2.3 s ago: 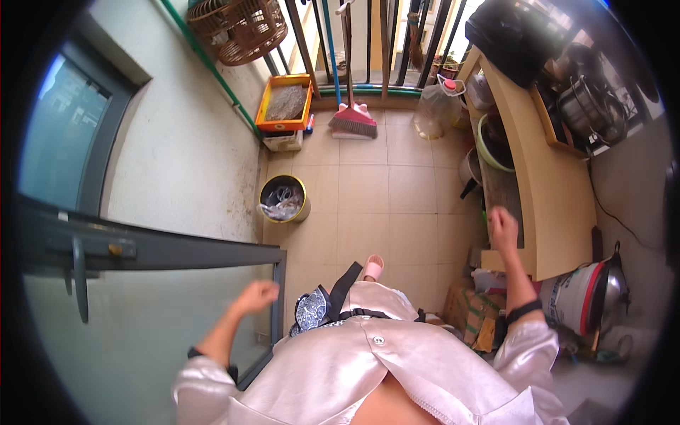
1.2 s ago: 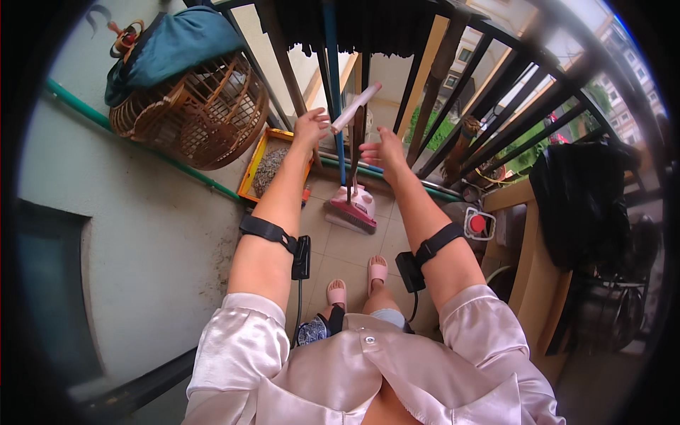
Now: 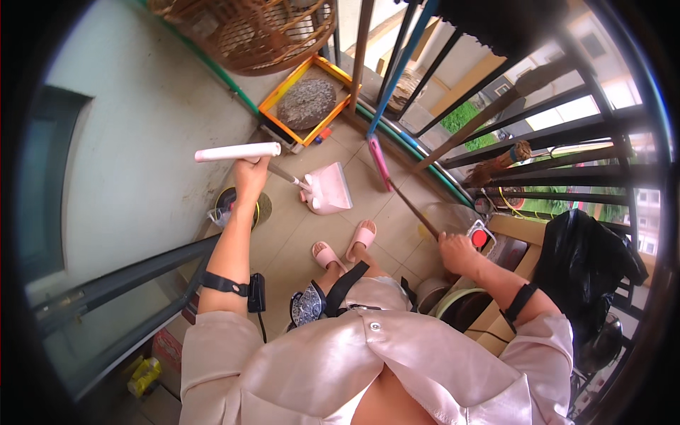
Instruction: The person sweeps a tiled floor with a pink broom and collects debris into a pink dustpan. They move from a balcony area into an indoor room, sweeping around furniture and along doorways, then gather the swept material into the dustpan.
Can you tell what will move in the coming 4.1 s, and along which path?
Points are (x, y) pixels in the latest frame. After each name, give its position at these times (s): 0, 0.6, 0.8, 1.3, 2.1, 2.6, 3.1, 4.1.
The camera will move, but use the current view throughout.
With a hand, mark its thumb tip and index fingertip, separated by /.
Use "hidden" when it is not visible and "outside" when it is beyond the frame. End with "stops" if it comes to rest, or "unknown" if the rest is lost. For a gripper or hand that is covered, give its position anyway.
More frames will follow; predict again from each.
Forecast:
pink broom with dark handle: (380, 165) (361, 148) (355, 143) (339, 157) (347, 156) (329, 162) (322, 181) (263, 156)
pink long-handled dustpan: (326, 189) (305, 203) (305, 200) (300, 185) (299, 187) (298, 194) (296, 199) (294, 225)
left hand: (270, 151)/(265, 151) (213, 203)/(223, 213) (209, 198)/(219, 202) (228, 174)/(229, 174) (227, 190)/(232, 189) (222, 205)/(229, 202) (236, 226)/(238, 223) (235, 281)/(237, 279)
right hand: (446, 250)/(446, 238) (392, 228)/(394, 226) (383, 232)/(383, 228) (390, 228)/(389, 221) (391, 234)/(391, 226) (376, 214)/(376, 211) (365, 233)/(365, 228) (295, 193)/(294, 184)

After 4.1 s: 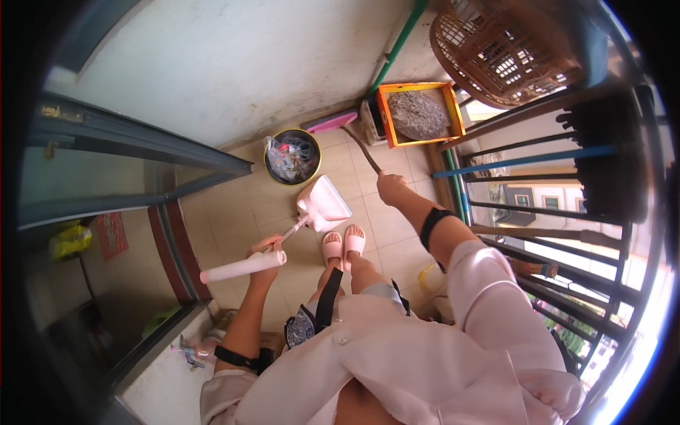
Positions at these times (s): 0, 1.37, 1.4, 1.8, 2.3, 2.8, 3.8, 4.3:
pink broom with dark handle: (334, 123) (357, 206) (358, 207) (357, 224) (383, 214) (405, 226) (406, 285) (405, 295)
pink long-handled dustpan: (322, 206) (247, 237) (245, 237) (233, 244) (249, 246) (267, 245) (313, 277) (310, 293)
left hand: (277, 241)/(279, 240) (192, 257)/(194, 252) (189, 258)/(191, 253) (171, 268)/(172, 261) (177, 261)/(179, 255) (187, 254)/(190, 248) (234, 280)/(237, 274) (229, 284)/(234, 279)
right hand: (386, 191)/(388, 181) (396, 291)/(397, 286) (395, 291)/(397, 287) (389, 296)/(388, 297) (397, 288)/(397, 287) (402, 288)/(402, 286) (385, 341)/(388, 338) (383, 355)/(388, 350)

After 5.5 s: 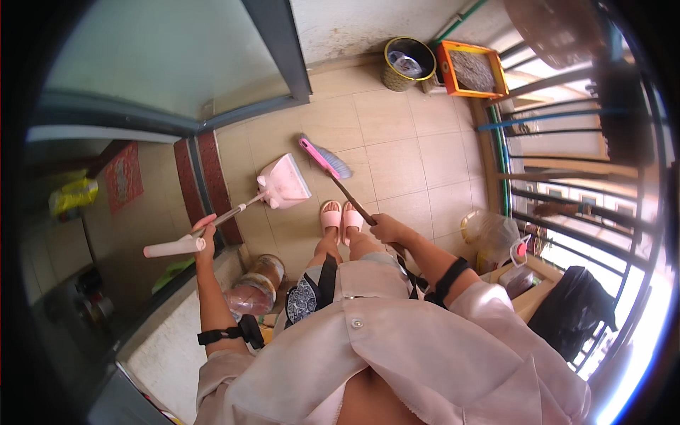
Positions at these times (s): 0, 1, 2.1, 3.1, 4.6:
pink broom with dark handle: (322, 159) (242, 168) (223, 155) (379, 257) (228, 247)
pink long-handled dustpan: (283, 183) (218, 209) (203, 231) (322, 290) (256, 255)
left hand: (211, 223)/(212, 215) (192, 264)/(191, 259) (212, 277)/(211, 274) (462, 351)/(456, 344) (308, 296)/(307, 293)
right hand: (374, 230)/(373, 227) (311, 189)/(311, 191) (307, 103)/(311, 101) (335, 193)/(334, 190) (223, 150)/(225, 144)

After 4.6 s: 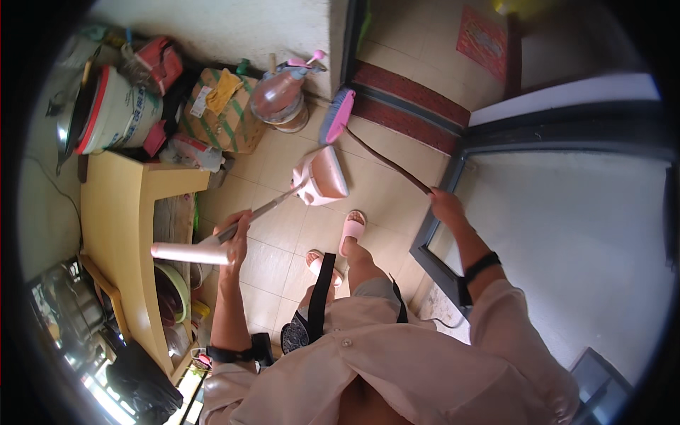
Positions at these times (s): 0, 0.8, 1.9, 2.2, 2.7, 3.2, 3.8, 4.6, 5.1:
pink broom with dark handle: (339, 119) (417, 118) (450, 118) (401, 129) (423, 164) (389, 110) (365, 120) (424, 57) outside
pink long-handled dustpan: (320, 177) (385, 134) (363, 110) (364, 117) (357, 118) (354, 117) (339, 112) (380, 87) (484, 31)
left hand: (245, 216)/(247, 213) (331, 125)/(332, 126) (331, 98)/(331, 100) (359, 91)/(358, 87) (327, 93)/(327, 90) (312, 86)/(316, 74) (296, 92)/(297, 78) (324, 54)/(325, 56) outside
right hand: (433, 196)/(435, 198) (421, 220)/(420, 225) (426, 227)/(436, 219) (388, 225)/(395, 218) (398, 263)/(403, 259) (400, 243)/(403, 234) (384, 250)/(388, 241) (427, 214)/(427, 207) (511, 90)/(506, 86)

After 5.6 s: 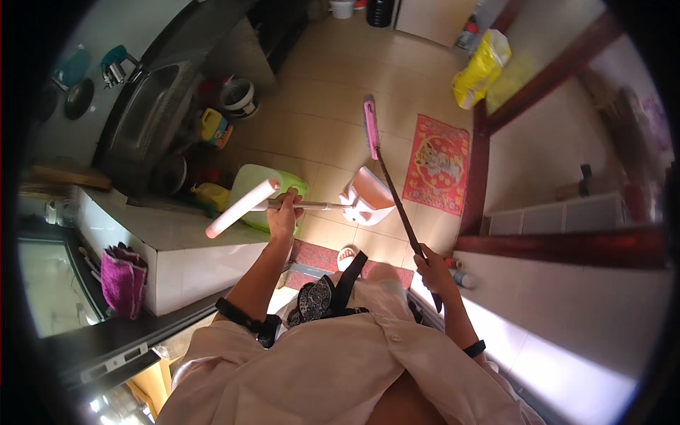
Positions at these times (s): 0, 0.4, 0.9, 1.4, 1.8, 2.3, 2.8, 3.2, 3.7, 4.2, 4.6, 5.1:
pink broom with dark handle: (372, 130) (327, 87) (255, 81) (240, 92) (238, 116) (232, 136) (247, 98) (322, 127) (337, 134) (361, 169) (352, 231) (366, 256)
pink long-handled dustpan: (367, 198) (337, 122) (286, 98) (256, 102) (247, 110) (260, 135) (289, 117) (335, 125) (373, 141) (387, 152) (413, 198) (436, 263)
left hand: (289, 188)/(296, 196) (269, 148)/(277, 154) (256, 134)/(258, 139) (261, 117)/(269, 124) (258, 121)/(265, 125) (280, 146)/(286, 149) (309, 125)/(308, 126) (340, 134)/(338, 139) (392, 149)/(392, 151) (439, 163)/(434, 163) (460, 204)/(454, 201) (448, 278)/(448, 273)
right hand: (417, 259)/(417, 252) (408, 157)/(406, 148) (330, 83)/(326, 83) (299, 85)/(298, 85) (302, 46)/(294, 53) (269, 76)/(262, 84) (291, 38)/(280, 45) (332, 52)/(334, 54) (346, 72)/(342, 77) (330, 79)/(327, 80) (326, 164)/(323, 162) (376, 200)/(370, 197)

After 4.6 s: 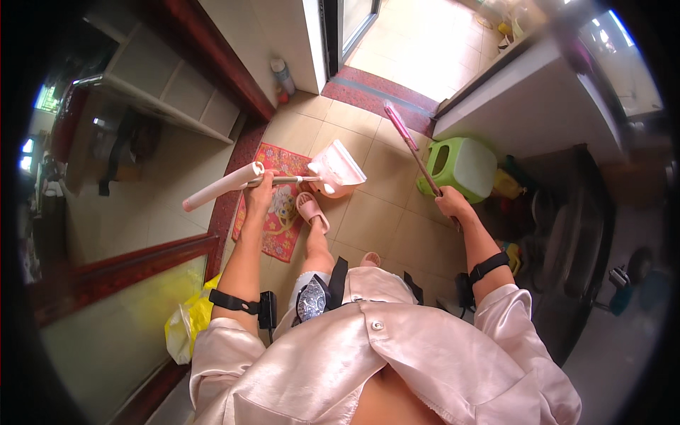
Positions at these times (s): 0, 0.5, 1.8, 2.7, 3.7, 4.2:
pink broom with dark handle: (401, 127) (371, 105) (301, 75) (330, 83) (250, 87) (168, 151)
pink long-handled dustpan: (336, 170) (290, 97) (294, 97) (318, 89) (273, 107) (192, 162)
left hand: (269, 172)/(276, 175) (271, 81)/(269, 89) (235, 116)/(240, 115) (300, 75)/(297, 85) (218, 158)/(221, 156) (180, 228)/(182, 225)
right hand: (439, 199)/(441, 201) (372, 167)/(376, 170) (398, 137)/(393, 132) (409, 147)/(403, 144) (379, 112)/(363, 102) (260, 113)/(256, 116)

